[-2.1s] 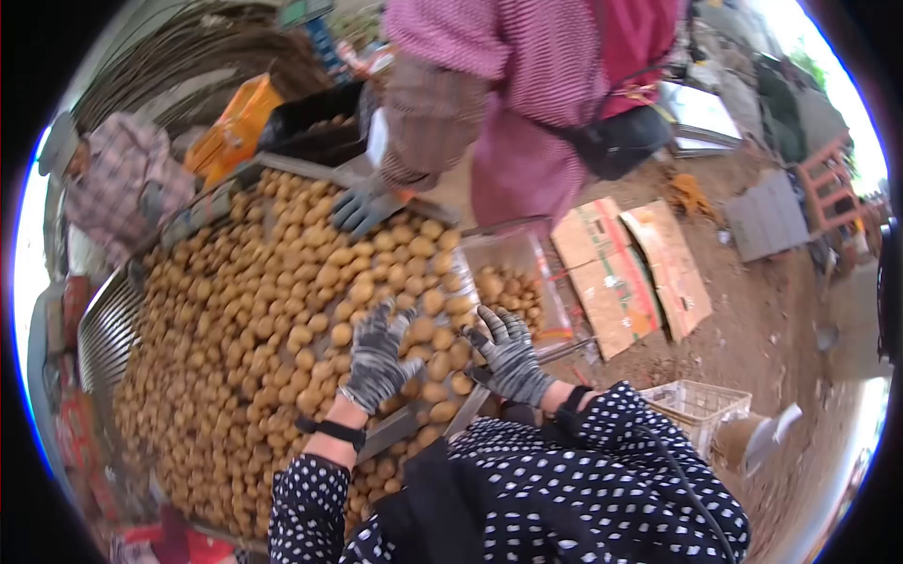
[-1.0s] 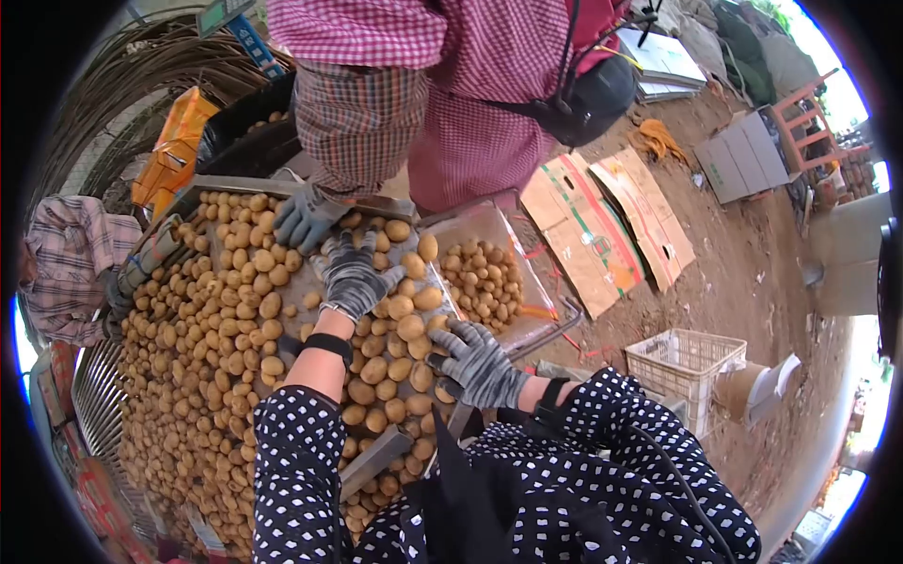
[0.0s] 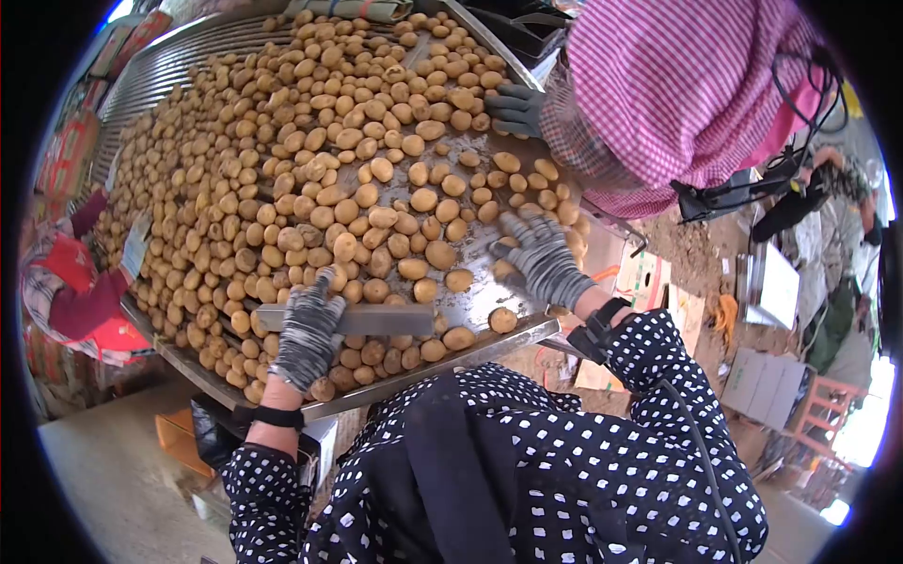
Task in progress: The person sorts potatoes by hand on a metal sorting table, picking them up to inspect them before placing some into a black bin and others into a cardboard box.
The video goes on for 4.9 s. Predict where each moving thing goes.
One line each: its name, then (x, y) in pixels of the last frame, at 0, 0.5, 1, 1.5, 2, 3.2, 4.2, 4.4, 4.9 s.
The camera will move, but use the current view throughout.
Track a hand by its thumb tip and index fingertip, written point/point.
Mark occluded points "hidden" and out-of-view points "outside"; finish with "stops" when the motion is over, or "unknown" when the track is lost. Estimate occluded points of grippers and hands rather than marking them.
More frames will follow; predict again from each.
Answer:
flat metal bar: (346, 320) (240, 293) (249, 299) stops
left hand: (339, 336)/(337, 304) (243, 313)/(225, 284) (323, 393)/(293, 348) (387, 360)/(385, 292) (382, 300)/(374, 251) (392, 332)/(388, 293) (474, 289)/(490, 250) (367, 243)/(350, 203) (415, 248)/(405, 204)
right hand: (504, 276)/(500, 247) (348, 365)/(332, 361) (420, 281)/(411, 260) (441, 240)/(428, 217) (442, 192)/(437, 164) (470, 239)/(465, 216) (547, 277)/(553, 247) (495, 233)/(500, 198) (526, 250)/(529, 217)

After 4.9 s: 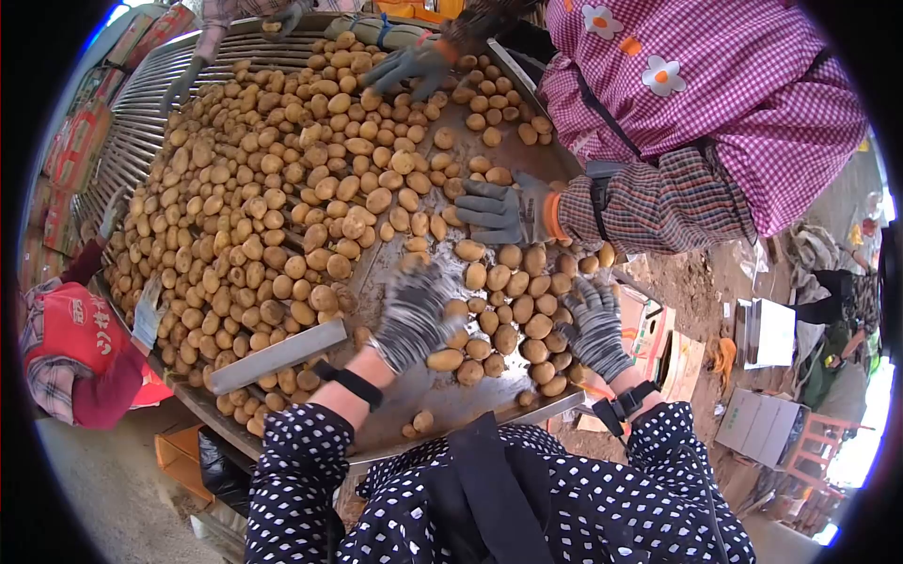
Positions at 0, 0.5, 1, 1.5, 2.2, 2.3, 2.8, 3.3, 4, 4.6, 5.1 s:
left hand: (458, 322)/(449, 274) (493, 336)/(489, 272) (457, 394)/(460, 330) (468, 336)/(463, 286) (509, 328)/(518, 274) (520, 340)/(535, 290) (431, 402)/(444, 340) (505, 343)/(511, 292) (431, 193)/(413, 141) (499, 291)/(493, 234) (537, 357)/(549, 309)
right hand: (561, 326)/(568, 293) (566, 280)/(571, 263) (524, 382)/(517, 360) (554, 268)/(557, 246) (546, 269)/(541, 235) (559, 285)/(551, 254) (566, 378)/(565, 344) (567, 323)/(571, 292) (457, 154)/(451, 136) (511, 250)/(507, 222) (577, 323)/(583, 293)

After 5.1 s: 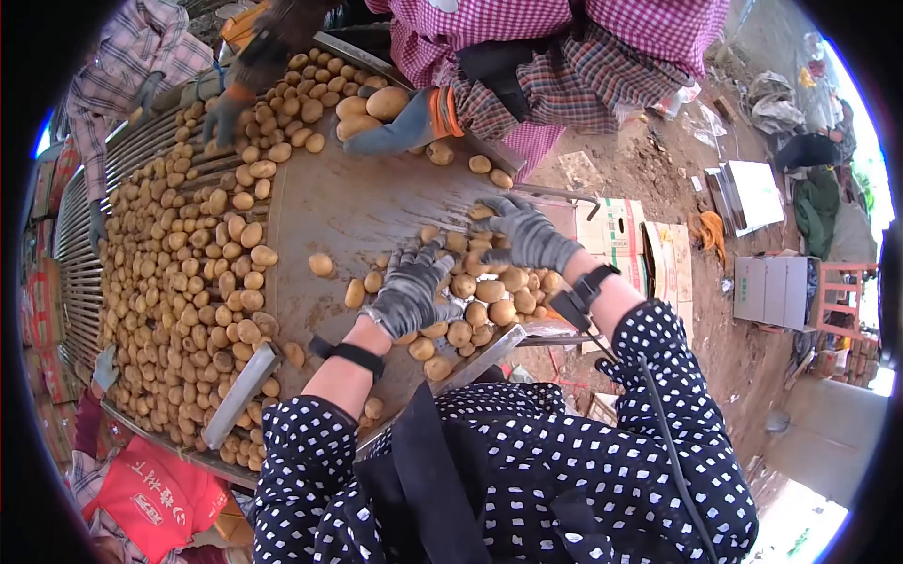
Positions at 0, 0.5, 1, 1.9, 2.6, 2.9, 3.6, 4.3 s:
left hand: (450, 310)/(446, 256) (370, 313)/(344, 255) (397, 377)/(400, 324) (474, 304)/(482, 260) (306, 415)/(284, 392) (279, 490)/(261, 480) (299, 477)/(258, 447) (288, 455)/(261, 440)
right hand: (484, 257)/(480, 224) (396, 174)/(395, 147) (461, 242)/(455, 207) (531, 243)/(531, 220) (510, 280)/(506, 269) (468, 289)/(451, 271) (354, 407)/(344, 395) (289, 367)/(269, 351)

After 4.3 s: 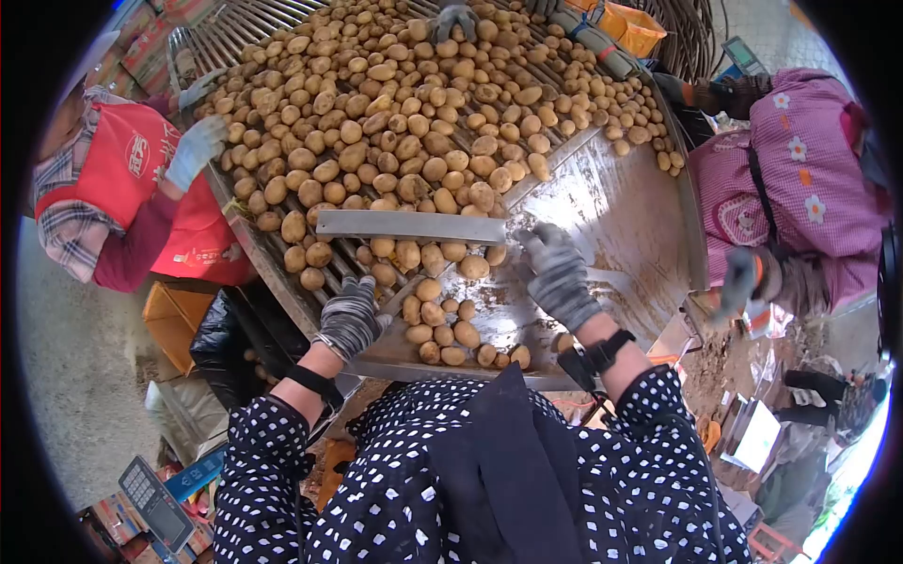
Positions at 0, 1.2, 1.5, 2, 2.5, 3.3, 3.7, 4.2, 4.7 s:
left hand: (384, 320)/(366, 282) (459, 303)/(430, 257) (400, 313)/(363, 277) (410, 330)/(386, 280) (469, 350)/(470, 294) (486, 208)/(479, 170) (511, 200)/(503, 156) (477, 349)/(496, 296) (540, 339)/(568, 285)
right hand: (523, 259)/(523, 232) (457, 144)/(453, 121) (467, 185)/(460, 152) (488, 219)/(478, 195) (560, 277)/(552, 248) (553, 217)/(556, 190) (511, 151)/(518, 129) (591, 296)/(590, 274) (607, 374)/(610, 352)

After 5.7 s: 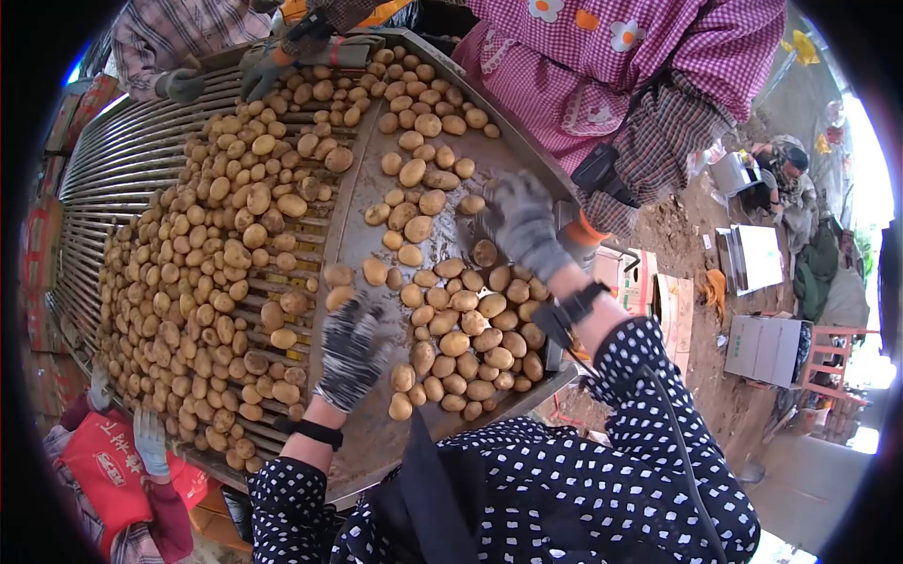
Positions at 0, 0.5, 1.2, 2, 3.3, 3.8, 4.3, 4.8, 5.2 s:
left hand: (390, 352)/(385, 312) (430, 333)/(429, 284) (373, 406)/(358, 369) (359, 406)/(322, 375) (170, 271)/(150, 256) (279, 314)/(238, 274) (353, 432)/(332, 382) (178, 409)/(159, 403) (240, 423)/(197, 401)
right hand: (480, 219)/(489, 187) (446, 228)/(443, 196) (443, 334)/(433, 296) (495, 387)/(490, 358) (161, 235)/(161, 210) (256, 259)/(233, 242) (408, 306)/(379, 275) (166, 381)/(146, 356) (235, 406)/(211, 383)

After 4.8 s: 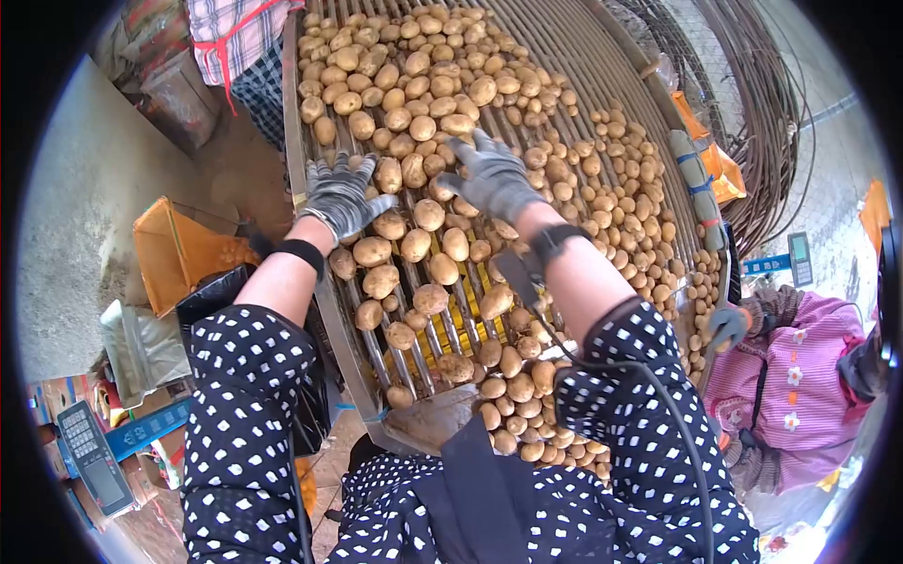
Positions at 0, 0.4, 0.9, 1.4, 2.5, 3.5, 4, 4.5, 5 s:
oval yellow potato: hidden hidden hidden hidden (583, 400) (610, 408) (608, 410) (561, 444) (633, 399)
oblong yellow potato: hidden hidden hidden hidden (628, 430) (601, 432) (591, 434) (363, 420) (242, 387)
round brown potato: hidden hidden hidden hidden hidden (541, 368) (591, 400) (549, 414) (232, 409)
left hand: (389, 199)/(366, 157) (476, 322)/(454, 245) (524, 456)/(552, 407) (497, 415)/(503, 390) (589, 402)/(588, 379) (535, 383)/(547, 345) (551, 376)/(564, 384) (536, 400)/(565, 399) (229, 384)/(218, 368)
right hand: (441, 181)/(453, 137) (471, 298)/(474, 253) (578, 429)/(594, 400) (608, 456)/(618, 441) (635, 423)/(621, 409) (630, 404)/(600, 395) (621, 414)/(595, 391) (551, 459)/(555, 418) (654, 395)/(637, 384)

